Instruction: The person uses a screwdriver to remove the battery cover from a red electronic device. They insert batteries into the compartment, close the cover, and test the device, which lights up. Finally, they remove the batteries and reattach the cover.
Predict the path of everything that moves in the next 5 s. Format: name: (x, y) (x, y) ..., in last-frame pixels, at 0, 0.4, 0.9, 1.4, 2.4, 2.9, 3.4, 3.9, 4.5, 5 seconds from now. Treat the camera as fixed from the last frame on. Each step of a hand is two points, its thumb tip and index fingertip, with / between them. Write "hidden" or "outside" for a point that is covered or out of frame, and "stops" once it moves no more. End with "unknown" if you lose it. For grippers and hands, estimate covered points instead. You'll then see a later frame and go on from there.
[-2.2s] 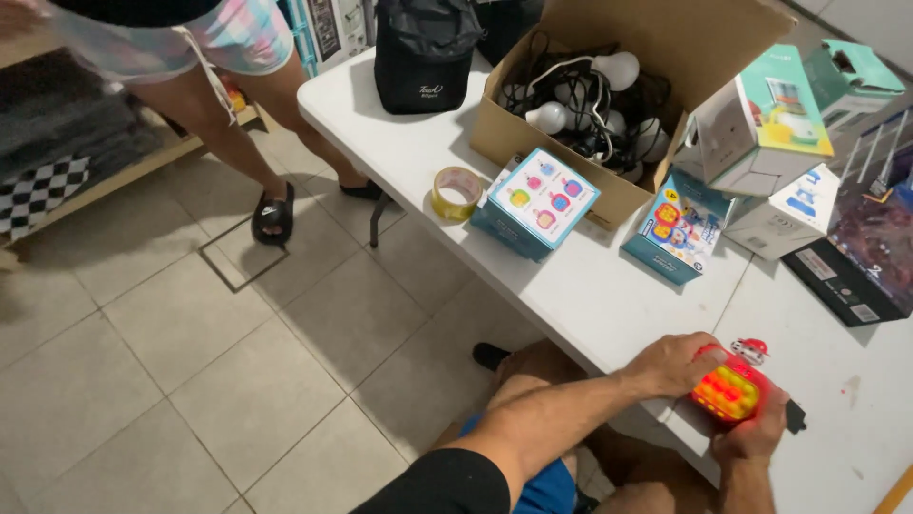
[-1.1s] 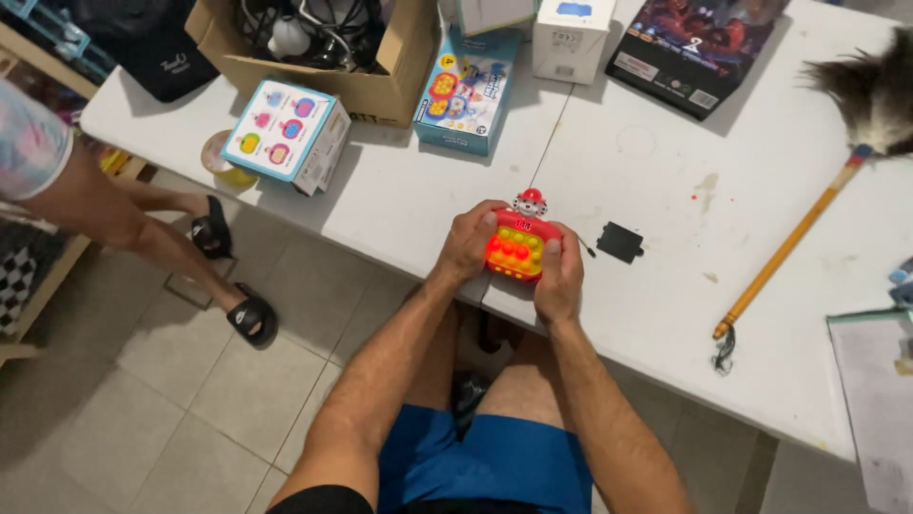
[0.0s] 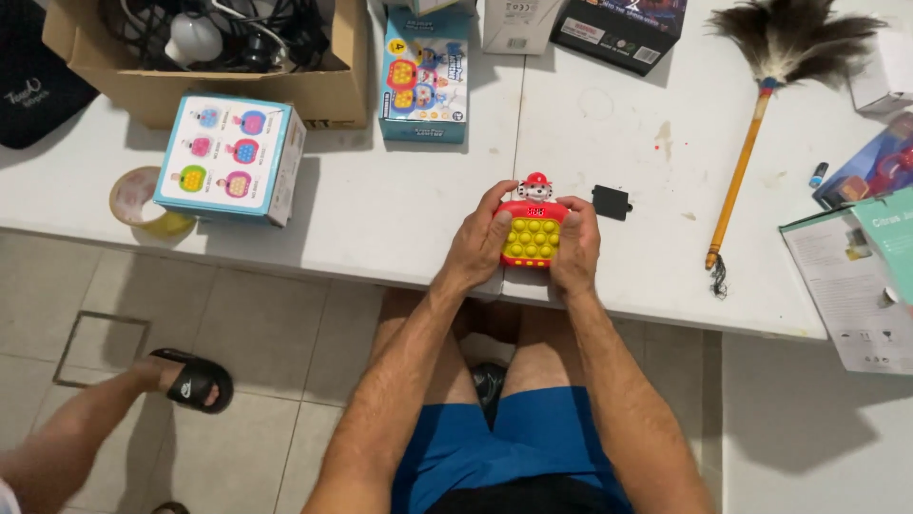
left hand: (507, 214)/(520, 184) (525, 239)/(516, 179) (514, 222)/(510, 172) (526, 238)/(513, 177) (519, 229)/(515, 180) (507, 219)/(514, 181) (514, 218)/(519, 198) (509, 217)/(523, 210) stops
right hand: (578, 206)/(557, 196) (541, 245)/(560, 191) (554, 221)/(564, 185) (543, 233)/(554, 191) (535, 255)/(557, 190) (512, 250)/(570, 184) (561, 224)/(547, 209) (563, 215)/(558, 212) (554, 213)/(555, 210) (560, 218)/(559, 209)

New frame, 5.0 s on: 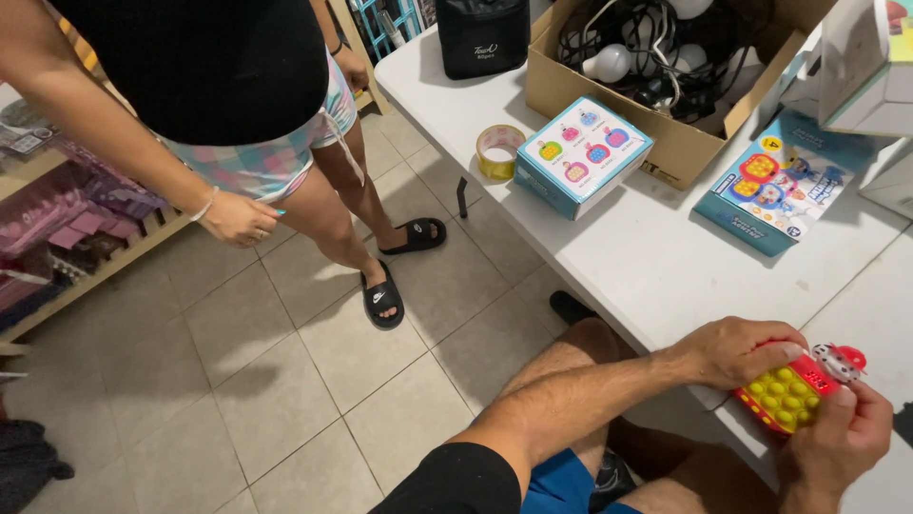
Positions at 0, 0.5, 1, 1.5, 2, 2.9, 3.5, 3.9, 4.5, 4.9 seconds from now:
red pop-it game toy: (792, 390) (800, 375) (807, 376) (798, 357) (785, 320) (706, 223) (819, 349) (772, 320) (779, 338) (719, 284)
black and blue battery: hidden hidden hidden hidden (899, 339) hidden hidden (883, 373) (851, 355) (834, 345)
black and blue battery: hidden hidden hidden hidden (786, 330) (773, 354) (766, 367) (769, 393) (741, 374) (757, 387)
black and blue battery: hidden hidden hidden hidden (804, 340) (776, 360) (761, 370) (777, 388) (769, 334) (763, 298)
left hand: (793, 346)/(802, 353) (781, 325)/(792, 337) (788, 334)/(801, 330) (811, 412)/(805, 291) (782, 341)/(812, 298) (707, 250)/(687, 165) (818, 377)/(836, 301) (752, 297)/(788, 290) (760, 353)/(809, 305) (710, 289)/(730, 251)
right hand: (846, 391)/(847, 383) (861, 394)/(842, 377) (866, 395)/(842, 369) (754, 383)/(830, 358) (775, 377)/(856, 365) (907, 414)/(867, 377) (835, 383)/(794, 342) (819, 376)/(806, 363) (779, 358)/(759, 367) (789, 353)/(780, 338)

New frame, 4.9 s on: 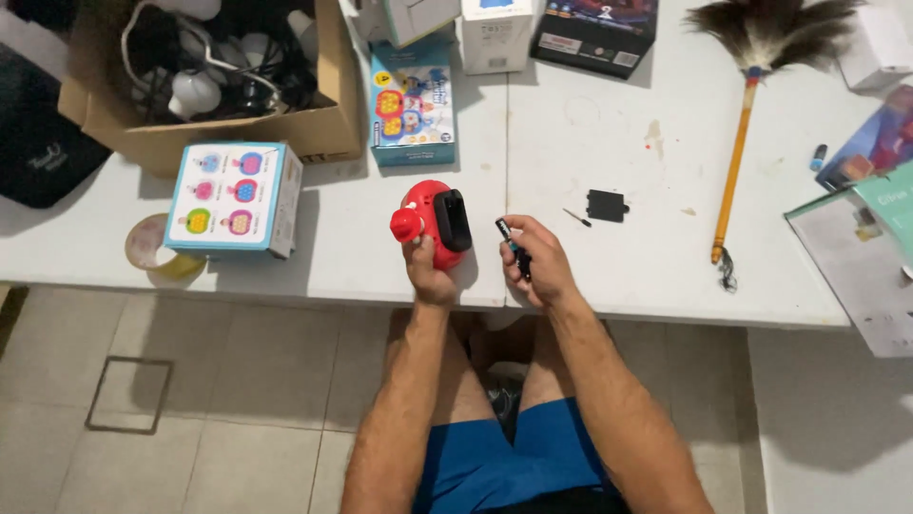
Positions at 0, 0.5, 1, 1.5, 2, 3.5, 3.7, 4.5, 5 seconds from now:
red pop-it game toy: (434, 224) (427, 222) (426, 223) (444, 231) (451, 231) (457, 233) stops
black battery cover: (606, 206) (606, 206) (606, 206) (606, 206) (618, 208) (474, 233) (477, 237) (487, 235) (475, 239)
black and blue battery: (505, 231) (437, 157) (470, 133) stops
black and blue battery: (524, 264) (465, 183) (465, 168) stops
black and blue battery: (446, 208) (359, 159) (315, 191) stops
left hand: (430, 235)/(420, 193) (410, 233)/(409, 204) (401, 229)/(422, 203) (412, 224)/(445, 202) (420, 224)/(452, 202) (426, 234)/(447, 206) (434, 234)/(457, 207) (433, 232)/(462, 212) (436, 233)/(464, 211)
right hand: (514, 233)/(503, 224) (467, 195)/(476, 150) (488, 225)/(492, 200) (618, 217)/(637, 198) (620, 218)/(636, 205) (484, 233)/(482, 213) (491, 231)/(489, 216) (503, 226)/(505, 211) (482, 241)/(487, 217)

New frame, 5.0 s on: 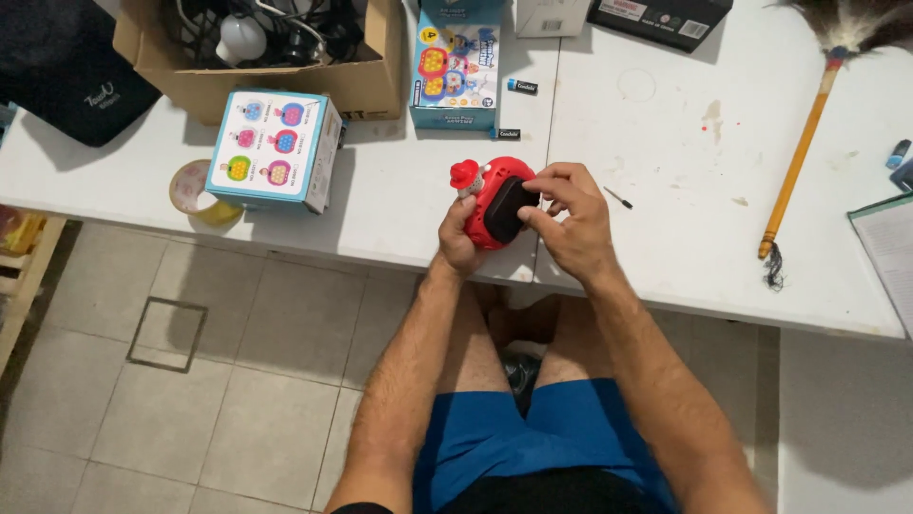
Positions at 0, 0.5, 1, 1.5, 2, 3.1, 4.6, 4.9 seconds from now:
small black screwdriver: (619, 197) (619, 197) (619, 197) (619, 197) (619, 197) hidden (563, 184) (540, 179)
left hand: (474, 197)/(505, 177) (459, 189)/(498, 181) (461, 190)/(500, 171) (464, 189)/(501, 172) (467, 193)/(503, 177) (461, 188)/(510, 173) (452, 185)/(499, 169) (453, 185)/(502, 170)
right hand: (520, 210)/(527, 185) (507, 227)/(509, 194) (668, 177)/(667, 166) (662, 171)/(664, 175) (525, 185)/(529, 183) (525, 194)/(533, 177) (568, 186)/(568, 178) (542, 180)/(545, 177)

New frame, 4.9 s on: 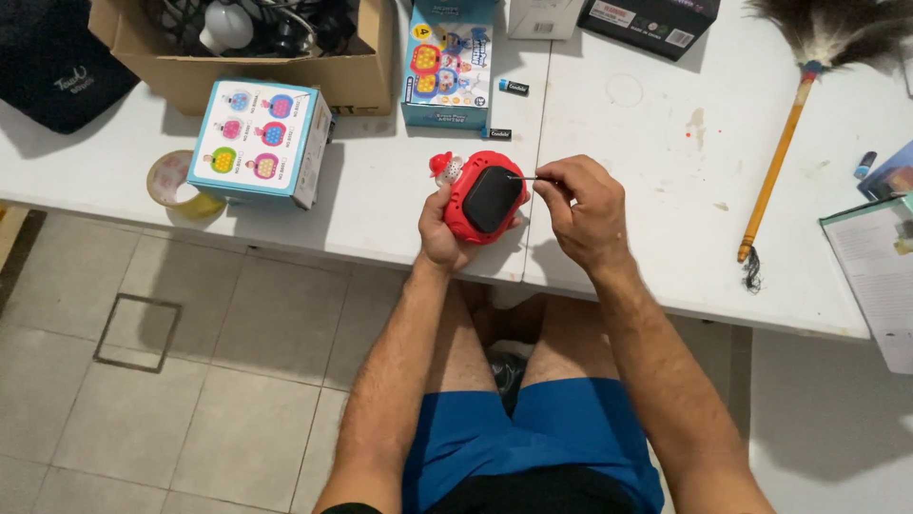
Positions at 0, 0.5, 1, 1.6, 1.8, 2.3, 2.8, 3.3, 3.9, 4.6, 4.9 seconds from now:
left hand: (447, 181)/(495, 167) (449, 183)/(494, 167) (454, 186)/(494, 169) (463, 190)/(502, 176) (468, 193)/(503, 179) (455, 186)/(498, 172) (457, 189)/(501, 179) stops
right hand: (535, 178)/(538, 175) (531, 177)/(536, 175) (532, 175)/(534, 178) (535, 164)/(554, 193) (536, 161)/(567, 206) (541, 176)/(547, 178) (537, 177)/(540, 180) (534, 174)/(539, 184) (549, 155)/(571, 207) (544, 180)/(541, 180) (543, 180)/(543, 180)

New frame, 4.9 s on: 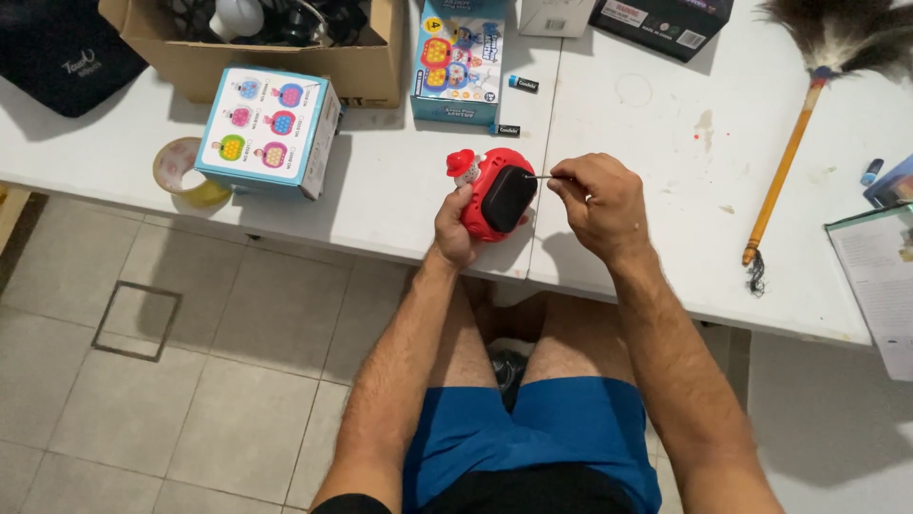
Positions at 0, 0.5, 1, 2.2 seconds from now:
right hand: (552, 177)/(553, 176) (544, 169)/(546, 177) (548, 171)/(552, 174) (529, 171)/(554, 191)

